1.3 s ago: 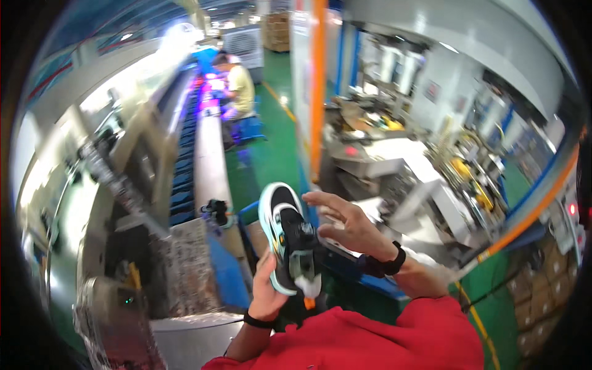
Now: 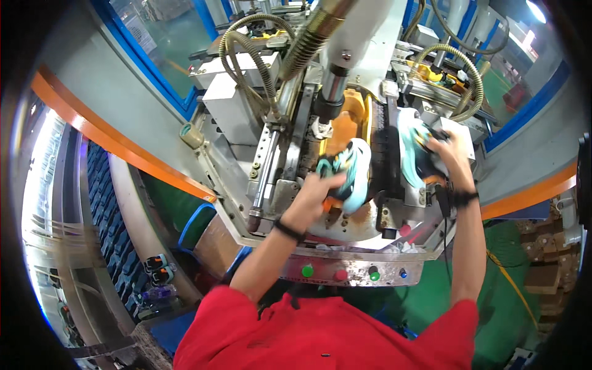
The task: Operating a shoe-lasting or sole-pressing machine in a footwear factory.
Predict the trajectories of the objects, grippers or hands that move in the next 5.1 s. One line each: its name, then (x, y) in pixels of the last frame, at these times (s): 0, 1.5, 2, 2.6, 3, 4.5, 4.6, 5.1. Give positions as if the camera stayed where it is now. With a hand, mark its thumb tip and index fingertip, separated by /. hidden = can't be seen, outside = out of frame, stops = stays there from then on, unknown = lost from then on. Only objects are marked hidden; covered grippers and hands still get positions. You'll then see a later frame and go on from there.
black and mint sneaker: (347, 174) outside outside hidden hidden hidden hidden hidden
black and mint sneaker: hidden hidden outside hidden outside (465, 192) (435, 166) (345, 131)
black and mint sneaker: hidden hidden hidden hidden hidden (361, 156) (358, 183) (222, 310)
left hand: (341, 178)/(341, 173) outside outside outside/(231, 365) outside (363, 160)/(361, 159) (351, 193)/(351, 190) (235, 329)/(232, 318)
right hand: (429, 143)/(435, 136) (138, 313)/(130, 314) (95, 356)/(99, 369) unknown

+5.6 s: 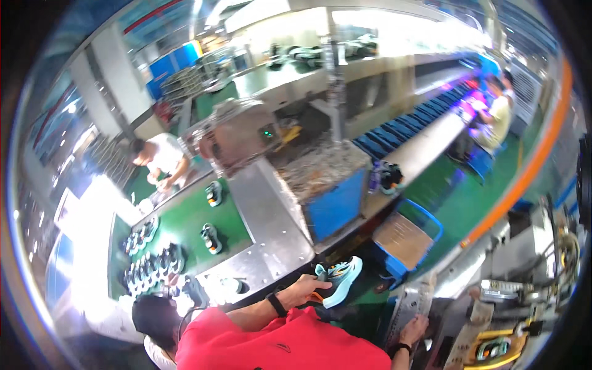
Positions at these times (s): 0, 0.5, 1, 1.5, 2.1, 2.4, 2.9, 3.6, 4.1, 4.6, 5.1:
black and mint sneaker: (338, 280) (236, 234) (217, 224) (220, 224) hidden hidden hidden hidden hidden (211, 229) (211, 229)
black and mint sneaker: (219, 86) (219, 86) (219, 86) (235, 81) (317, 146) (422, 325) outside hidden (490, 359) outside hidden
black and mint sneaker: hidden hidden hidden hidden hidden hidden hidden hidden (396, 276) (339, 310) (240, 229)
left hand: (330, 284)/(331, 285) (245, 242)/(241, 245) (235, 240)/(222, 240) (233, 242)/(221, 240) (288, 199)/(316, 184) (402, 330)/(428, 315) outside outside/(470, 368) (379, 283)/(386, 269) (330, 305)/(331, 299) (258, 242)/(256, 242)
right hand: (414, 319)/(417, 317) (395, 152)/(393, 142) (231, 73)/(214, 75) (246, 78)/(243, 71) (304, 163)/(343, 121) (395, 357)/(433, 344) unknown

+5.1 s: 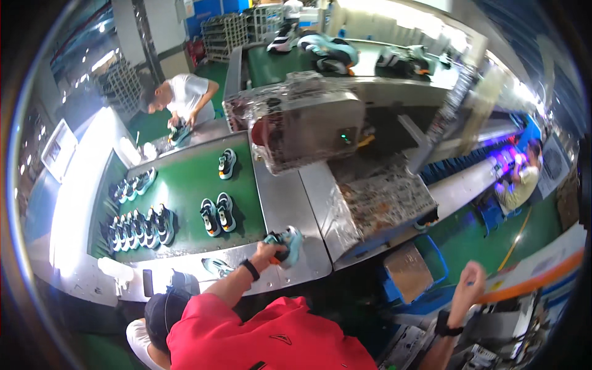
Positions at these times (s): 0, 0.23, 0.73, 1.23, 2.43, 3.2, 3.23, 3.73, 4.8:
black and mint sneaker: (285, 246) (257, 203) (233, 159) (224, 159) stops
black and mint sneaker: (328, 51) (328, 51) (334, 46) (307, 35) outside hidden hidden outside hidden
black and mint sneaker: hidden hidden hidden hidden hidden outside outside (431, 358) (238, 224)
left hand: (285, 247)/(280, 245) (261, 204)/(259, 204) (238, 170)/(228, 168) (277, 216)/(280, 218) outside outside outside (404, 347)/(410, 336) (241, 230)/(235, 228)
right hand: (465, 272)/(469, 267) (422, 107)/(422, 90) (353, 54)/(345, 32) (319, 49)/(317, 19) unknown

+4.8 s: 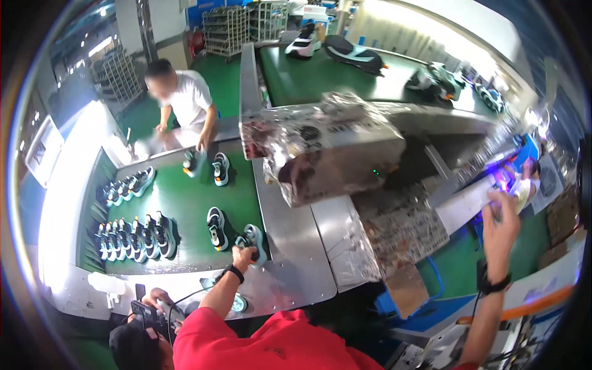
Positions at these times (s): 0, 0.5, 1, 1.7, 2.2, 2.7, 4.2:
black and mint sneaker: (253, 243) (233, 214) (231, 215) hidden hidden hidden (207, 227)
black and mint sneaker: (303, 43) (303, 43) (372, 119) (467, 344) hidden hidden hidden
left hand: (254, 249)/(246, 245) (247, 240)/(230, 234) (247, 236)/(231, 228) (446, 354)/(459, 332) unknown
right hand: (487, 207)/(491, 195) (329, 34)/(307, 29) unknown

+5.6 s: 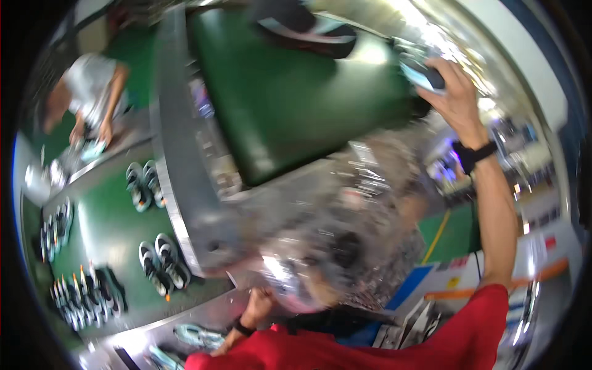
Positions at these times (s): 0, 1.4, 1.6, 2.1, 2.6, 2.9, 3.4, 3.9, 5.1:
black and mint sneaker: hidden outside outside outside (426, 363) outside outside (220, 301) (173, 266)
black and mint sneaker: (421, 74) outside outside outside outside outside outside hidden hidden
left hand: (276, 295)/(279, 290) outside outside outside (420, 369)/(425, 364) outside outside (221, 299)/(209, 297) (281, 326)/(266, 303)
right hand: (428, 87)/(434, 65) outside outside outside outside outside (380, 369)/(382, 367) (495, 295)/(500, 290) unknown

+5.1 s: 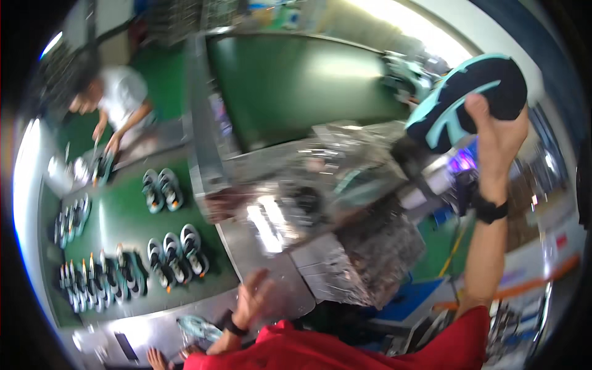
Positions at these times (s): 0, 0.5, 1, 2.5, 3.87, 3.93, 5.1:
black and mint sneaker: hidden hidden outside (442, 365) (209, 236) (205, 221) (182, 185)
black and mint sneaker: (467, 102) (460, 340) outside outside hidden hidden hidden
black and mint sneaker: (381, 69) (381, 69) (381, 69) (381, 69) (381, 69) (381, 69) (466, 145)
left hand: (272, 285)/(261, 267) (444, 353)/(456, 320) outside (409, 358)/(409, 348) (221, 238)/(219, 237) (214, 226)/(212, 225) (337, 305)/(345, 293)
right hand: (468, 90)/(490, 75) (454, 355)/(481, 351) outside outside (424, 127)/(418, 91) (400, 103)/(386, 65) (494, 178)/(497, 164)

